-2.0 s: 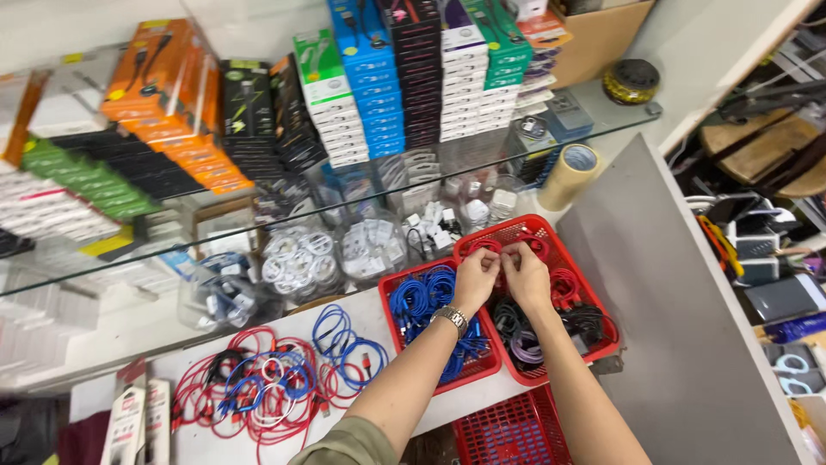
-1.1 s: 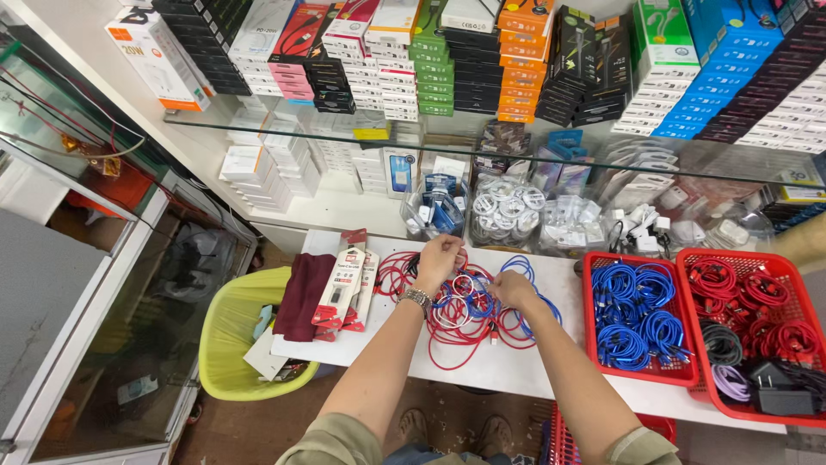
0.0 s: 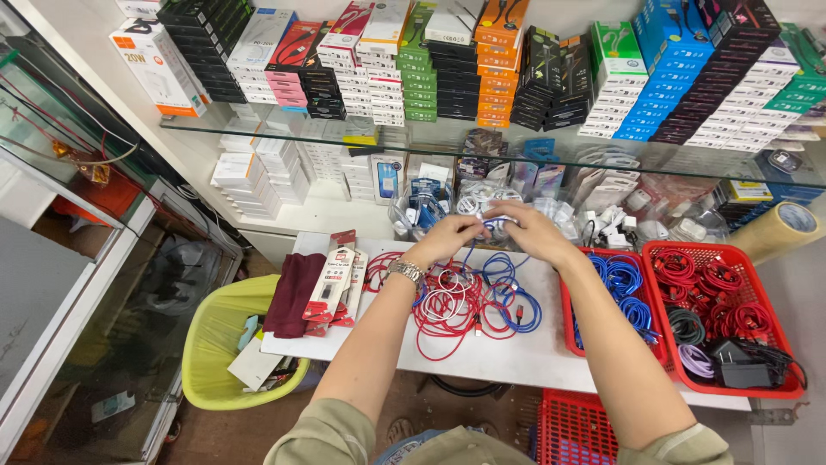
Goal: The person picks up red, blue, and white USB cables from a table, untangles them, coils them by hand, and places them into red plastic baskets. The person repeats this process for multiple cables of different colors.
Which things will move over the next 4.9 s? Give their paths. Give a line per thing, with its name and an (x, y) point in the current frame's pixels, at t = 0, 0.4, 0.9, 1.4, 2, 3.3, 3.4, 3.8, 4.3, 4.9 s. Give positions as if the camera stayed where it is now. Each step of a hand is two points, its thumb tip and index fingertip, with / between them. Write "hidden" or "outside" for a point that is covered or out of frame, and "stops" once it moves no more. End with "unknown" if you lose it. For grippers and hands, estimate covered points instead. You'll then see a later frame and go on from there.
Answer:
blue braided USB cable: (493, 229) (489, 217) (484, 229) (499, 248) (517, 205) (468, 231) (462, 233) (467, 222) (480, 211) (470, 196)
left hand: (482, 230)/(485, 238) (457, 212)/(464, 215) (478, 224)/(480, 222) (477, 244)/(471, 244) (483, 215)/(480, 224) (470, 239)/(462, 241) (457, 248)/(448, 247) (462, 241)/(452, 224) (469, 177)/(486, 183) (476, 177)/(487, 183)
right hand: (505, 223)/(492, 205) (511, 220)/(504, 226) (488, 235)/(484, 243) (530, 250)/(533, 270) (554, 203)/(545, 209) (482, 236)/(480, 224) (483, 226)/(480, 228) (486, 214)/(480, 220) (489, 216)/(483, 216) (452, 266)/(443, 274)

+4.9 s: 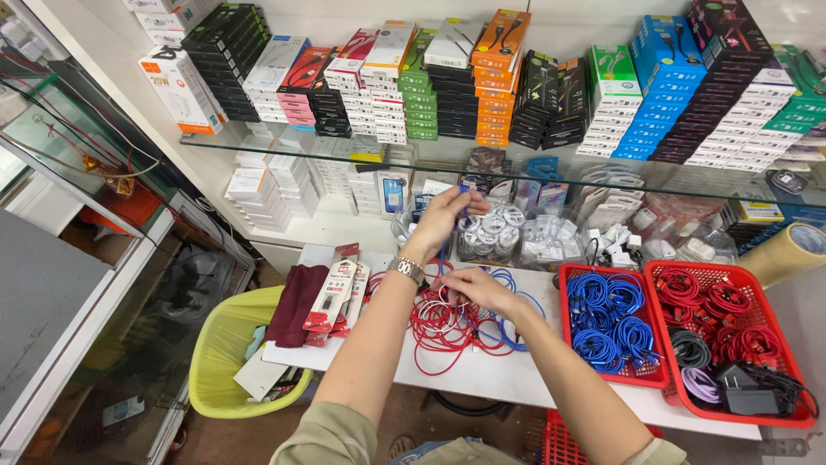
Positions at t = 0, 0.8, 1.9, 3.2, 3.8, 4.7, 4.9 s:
blue braided USB cable: (461, 213) (426, 199) (444, 220) (447, 254) (442, 227) (480, 217) (444, 215)
left hand: (467, 195)/(479, 201) (441, 207)/(438, 204) (431, 182)/(439, 193) (449, 229)/(448, 243) (433, 204)/(444, 207) (457, 191)/(468, 198) (432, 179)/(447, 183)
right hand: (446, 281)/(438, 290) (465, 261)/(457, 264) (499, 252)/(494, 248) (496, 261)/(488, 256) (444, 311)/(439, 321) (475, 271)/(469, 280) (482, 271)/(471, 285)

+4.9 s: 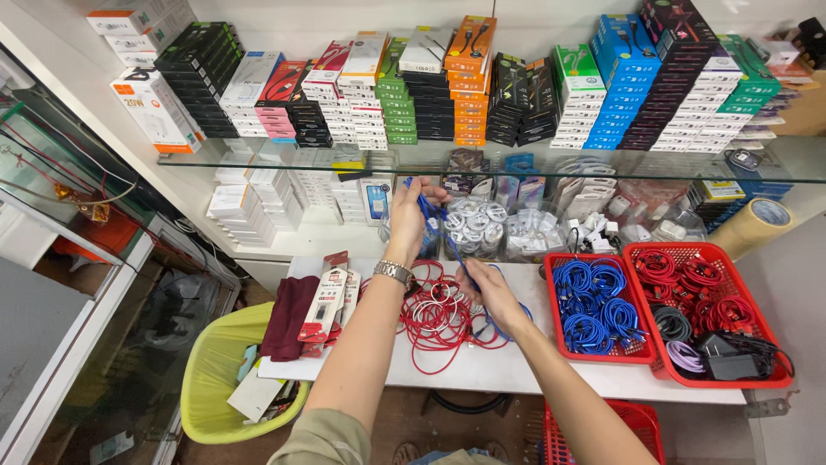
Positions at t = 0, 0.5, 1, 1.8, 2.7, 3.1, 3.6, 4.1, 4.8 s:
blue braided USB cable: (429, 213) (469, 237) (447, 265) (451, 230) (529, 264) (570, 289) (607, 279) (581, 269) (571, 278)
red braided USB cable: (481, 328) (481, 328) (481, 328) (481, 328) (481, 328) (481, 328) (481, 328) (481, 328) (446, 299)
left hand: (415, 179)/(430, 181) (457, 213)/(463, 231) (455, 257)/(450, 269) (459, 228)/(460, 232) (518, 270)/(522, 259) (562, 285)/(561, 275) (589, 294)/(587, 274) (554, 274)/(557, 263) (409, 261)/(412, 247)
right hand: (469, 264)/(459, 279) (490, 251)/(480, 254) (482, 256)/(478, 250) (462, 248)/(460, 244) (523, 258)/(532, 259) (576, 299)/(573, 296) (621, 290)/(628, 286) (583, 267)/(590, 262) (441, 286)/(432, 284)

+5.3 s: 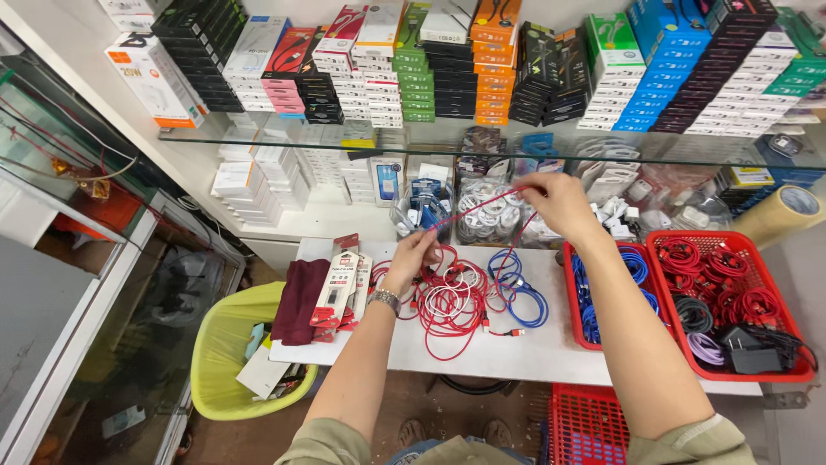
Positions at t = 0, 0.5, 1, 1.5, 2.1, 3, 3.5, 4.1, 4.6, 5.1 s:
red braided USB cable: (484, 207) (516, 194) (413, 194) (505, 232) (508, 210) (527, 209) (505, 245) (483, 206) (511, 222) (523, 226)
left hand: (436, 233)/(441, 246) (485, 226)/(486, 240) (389, 171)/(402, 183) (480, 224)/(477, 240) (485, 198)/(503, 208) (512, 179)/(526, 189) (501, 241)/(489, 258) (495, 214)/(485, 210) (504, 199)/(517, 208) (504, 206)/(511, 223)
right hand: (524, 190)/(517, 182) (537, 203)/(529, 193) (532, 269)/(527, 280) (517, 252)/(550, 199) (543, 214)/(541, 216) (521, 224)/(508, 229) (532, 234)/(527, 235) (520, 249)/(508, 261) (501, 262)/(489, 271) (550, 227)/(538, 227)

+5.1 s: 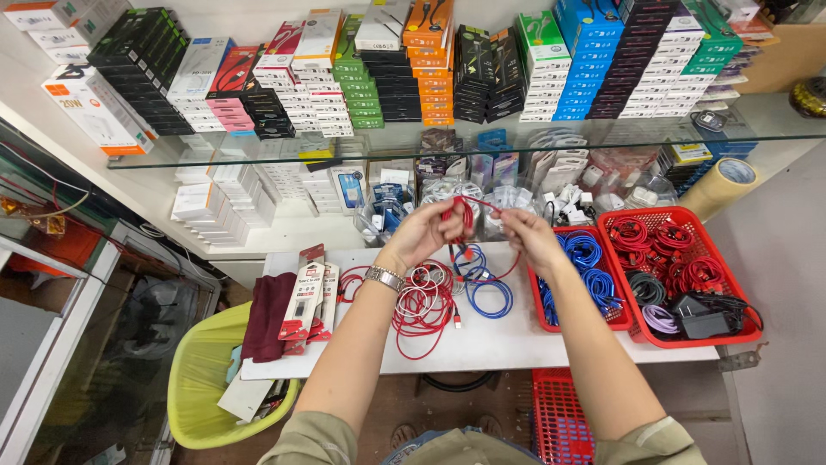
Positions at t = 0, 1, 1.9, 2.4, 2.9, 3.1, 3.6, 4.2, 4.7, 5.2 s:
red braided USB cable: (465, 217) (437, 209) (464, 238) (486, 241) (525, 241) (551, 236) (673, 229) (678, 231) (628, 234) (628, 234)
left hand: (450, 202)/(458, 217) (451, 207)/(452, 213) (462, 240)/(468, 233) (481, 242)/(480, 233) (514, 243)/(518, 236) (544, 234)/(548, 228) (663, 223)/(655, 213) (658, 234)/(669, 216) (559, 235)/(557, 225) (424, 252)/(424, 246)
right hand: (500, 218)/(490, 219) (442, 266)/(435, 265) (483, 238)/(485, 226) (500, 232)/(504, 226) (539, 235)/(543, 215) (576, 235)/(567, 233) (687, 228)/(699, 226) (691, 231)/(706, 225) (578, 223)/(581, 219) (461, 267)/(458, 264)

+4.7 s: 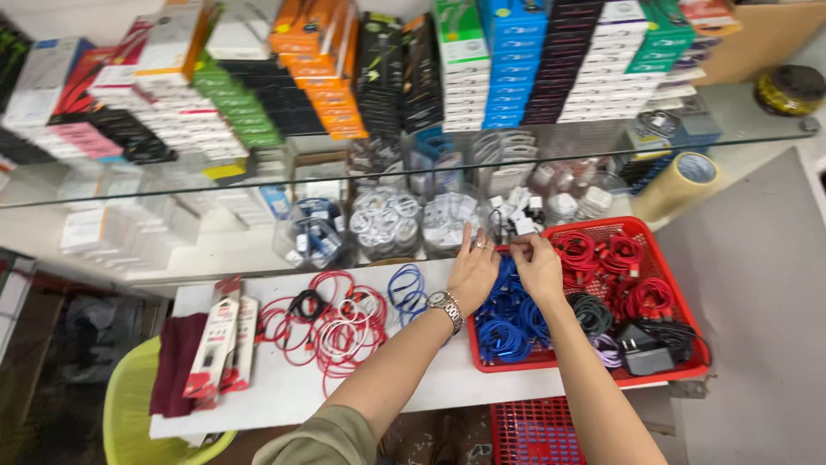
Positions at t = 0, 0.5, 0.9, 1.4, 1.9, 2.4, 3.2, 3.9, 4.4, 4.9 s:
white USB cable: (347, 325) (347, 325) (336, 317) (371, 262) (389, 250) (343, 293) (345, 306) (328, 287) (324, 289) (314, 287)
left hand: (489, 265)/(488, 251) (343, 286)/(344, 278) (306, 308)/(312, 286) (318, 296)/(334, 303) (265, 273)/(276, 282) (310, 244)/(324, 246) (323, 276)/(341, 281) (301, 299)/(323, 309) (299, 274)/(309, 283) (280, 244)/(299, 241)
right hand: (512, 247)/(517, 241) (390, 296)/(389, 290) (341, 312)/(340, 307) (413, 211)/(417, 188) (509, 224)/(513, 205) (342, 319)/(342, 311) (345, 261)/(331, 265) (326, 278)/(331, 275) (325, 299)/(326, 304) (318, 315)/(306, 318)

